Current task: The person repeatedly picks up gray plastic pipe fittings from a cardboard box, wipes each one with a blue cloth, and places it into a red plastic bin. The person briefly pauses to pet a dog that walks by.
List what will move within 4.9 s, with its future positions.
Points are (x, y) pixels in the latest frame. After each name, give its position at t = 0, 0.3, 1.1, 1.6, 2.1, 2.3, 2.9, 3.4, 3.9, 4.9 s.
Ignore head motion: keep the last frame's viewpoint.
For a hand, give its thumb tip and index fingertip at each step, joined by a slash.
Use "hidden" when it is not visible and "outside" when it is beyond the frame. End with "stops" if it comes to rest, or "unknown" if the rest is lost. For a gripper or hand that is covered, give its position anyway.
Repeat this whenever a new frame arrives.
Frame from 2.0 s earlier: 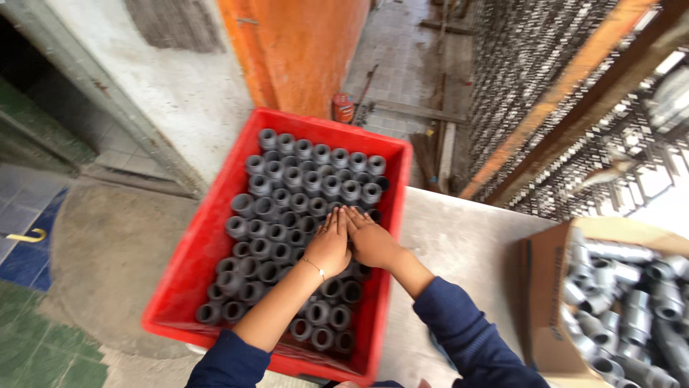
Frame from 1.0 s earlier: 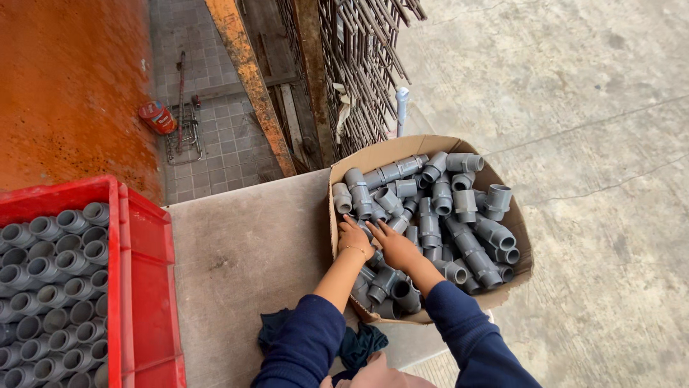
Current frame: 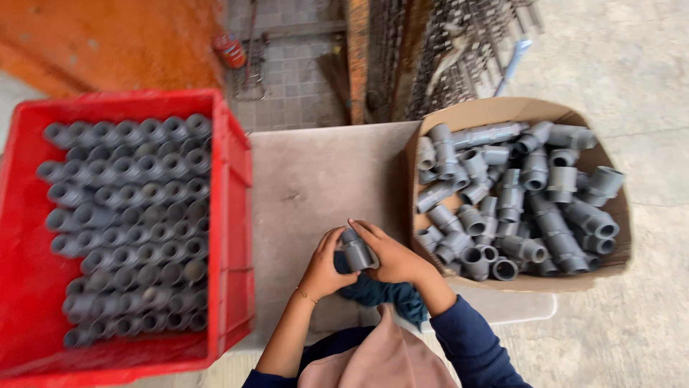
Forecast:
blue cloth: (390, 295) (404, 281) (398, 291) (404, 290) (403, 288) (404, 287) (402, 284) (395, 281) (407, 286) (404, 286)
gray plastic pipe fitting: (354, 250) (306, 273) (311, 275) (312, 279) stops
left hand: (357, 275)/(346, 228) (313, 290)/(298, 255) (314, 292)/(308, 255) (317, 296)/(307, 255) (314, 300)/(303, 257) (319, 298)/(307, 262) stops
right hand: (370, 272)/(349, 220) (331, 287)/(320, 265) (306, 289)/(299, 275) (321, 276)/(320, 265) (316, 274)/(316, 256) (311, 275)/(306, 265) (317, 280)/(312, 270) (312, 298)/(306, 284) (315, 281)/(318, 276) (324, 281)/(310, 268)

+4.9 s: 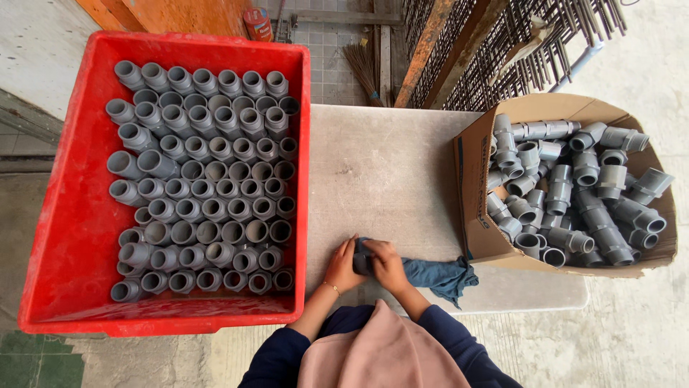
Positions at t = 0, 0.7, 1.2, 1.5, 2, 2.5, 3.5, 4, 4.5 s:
gray plastic pipe fitting: (362, 258) (367, 255) (363, 258) (364, 258) (354, 256) (357, 258) (255, 192) (159, 135) (160, 137)
left hand: (366, 276)/(358, 235) (363, 276)/(359, 235) (364, 278)/(360, 236) (364, 279)/(360, 236) (362, 276)/(355, 234) (363, 276)/(354, 236) (275, 241)/(249, 187) (169, 164)/(142, 127) (172, 172)/(149, 142)
right hand: (375, 255)/(362, 241) (384, 260)/(375, 246) (377, 257)/(367, 243) (378, 251)/(367, 240) (364, 268)/(349, 255) (365, 257)/(354, 244) (260, 216)/(250, 170) (160, 149)/(161, 117) (160, 154)/(162, 121)

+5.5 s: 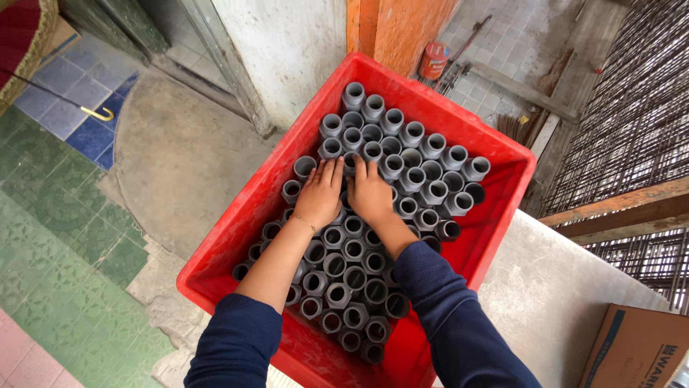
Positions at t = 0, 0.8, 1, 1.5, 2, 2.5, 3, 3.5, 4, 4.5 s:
gray plastic pipe fitting: outside outside outside outside outside outside (456, 375) (449, 374) (446, 371) (452, 370)
left hand: (335, 199)/(341, 158) (490, 361)/(532, 320) outside/(618, 376) outside outside outside outside/(458, 354) outside/(464, 353) outside/(457, 348) outside/(461, 349)
right hand: (348, 180)/(354, 154) (537, 364)/(544, 336) outside outside outside outside outside/(473, 372) outside/(463, 369) (464, 379)/(458, 352) outside

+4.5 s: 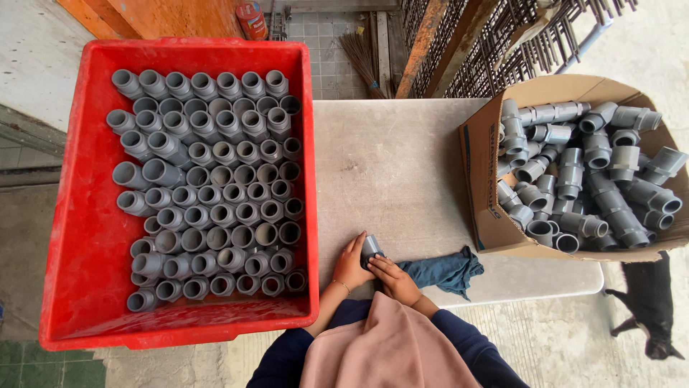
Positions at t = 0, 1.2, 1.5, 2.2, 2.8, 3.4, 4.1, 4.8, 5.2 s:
right hand: (381, 275)/(365, 265) (380, 266)/(367, 252) (392, 260)/(383, 243) (383, 250)/(373, 234) (400, 264)/(392, 248) (370, 270)/(364, 256) (370, 253)/(363, 235) (386, 269)/(375, 257) (381, 259)/(371, 243)

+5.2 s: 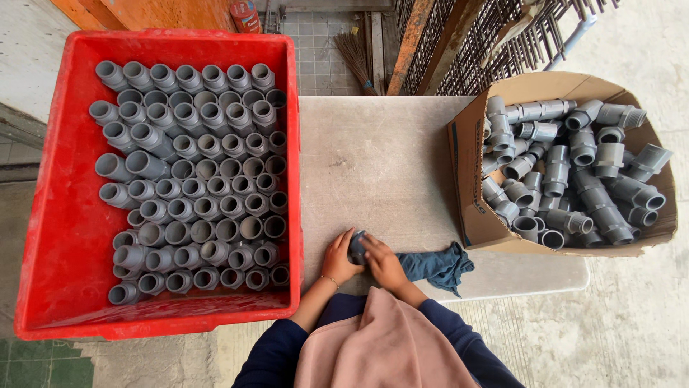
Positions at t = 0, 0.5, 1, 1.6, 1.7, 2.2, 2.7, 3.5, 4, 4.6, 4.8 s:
right hand: (367, 253)/(357, 238) (354, 252)/(345, 241) (373, 261)/(361, 248) (367, 242)/(359, 229) (370, 233)/(364, 224) (386, 259)/(379, 248) (378, 259)/(367, 244) (368, 262)/(357, 252) (384, 258)/(376, 253) (373, 257)/(368, 246) (370, 241)/(366, 231)

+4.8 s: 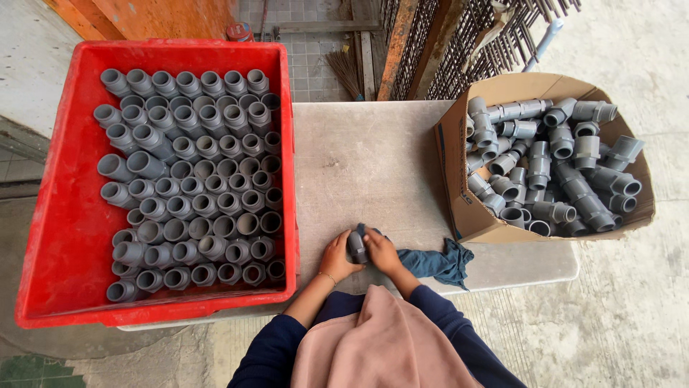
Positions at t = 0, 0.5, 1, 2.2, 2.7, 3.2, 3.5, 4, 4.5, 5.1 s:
blue cloth: (428, 263) (429, 262) (406, 265) stops
gray plastic pipe fitting: (356, 246) (357, 244) (367, 228) (177, 140) (176, 139) (170, 137) hidden hidden hidden hidden
gray plastic pipe fitting: hidden hidden hidden hidden hidden hidden hidden (511, 130) (504, 134) (520, 148)
left hand: (362, 267)/(351, 228) (362, 265)/(346, 228) (381, 234)/(357, 214) (195, 161)/(187, 156) (199, 161)/(187, 154) (215, 173)/(203, 154) (309, 184)/(298, 146) (464, 194)/(468, 153) (492, 177)/(476, 157) (507, 179)/(498, 144)
right hand: (363, 235)/(358, 227) (379, 266)/(373, 256) (367, 243)/(371, 212) (182, 156)/(188, 129) (191, 158)/(175, 127) (223, 180)/(206, 155) (312, 177)/(297, 152) (465, 194)/(469, 162) (494, 163)/(501, 124) (506, 179)/(500, 145)

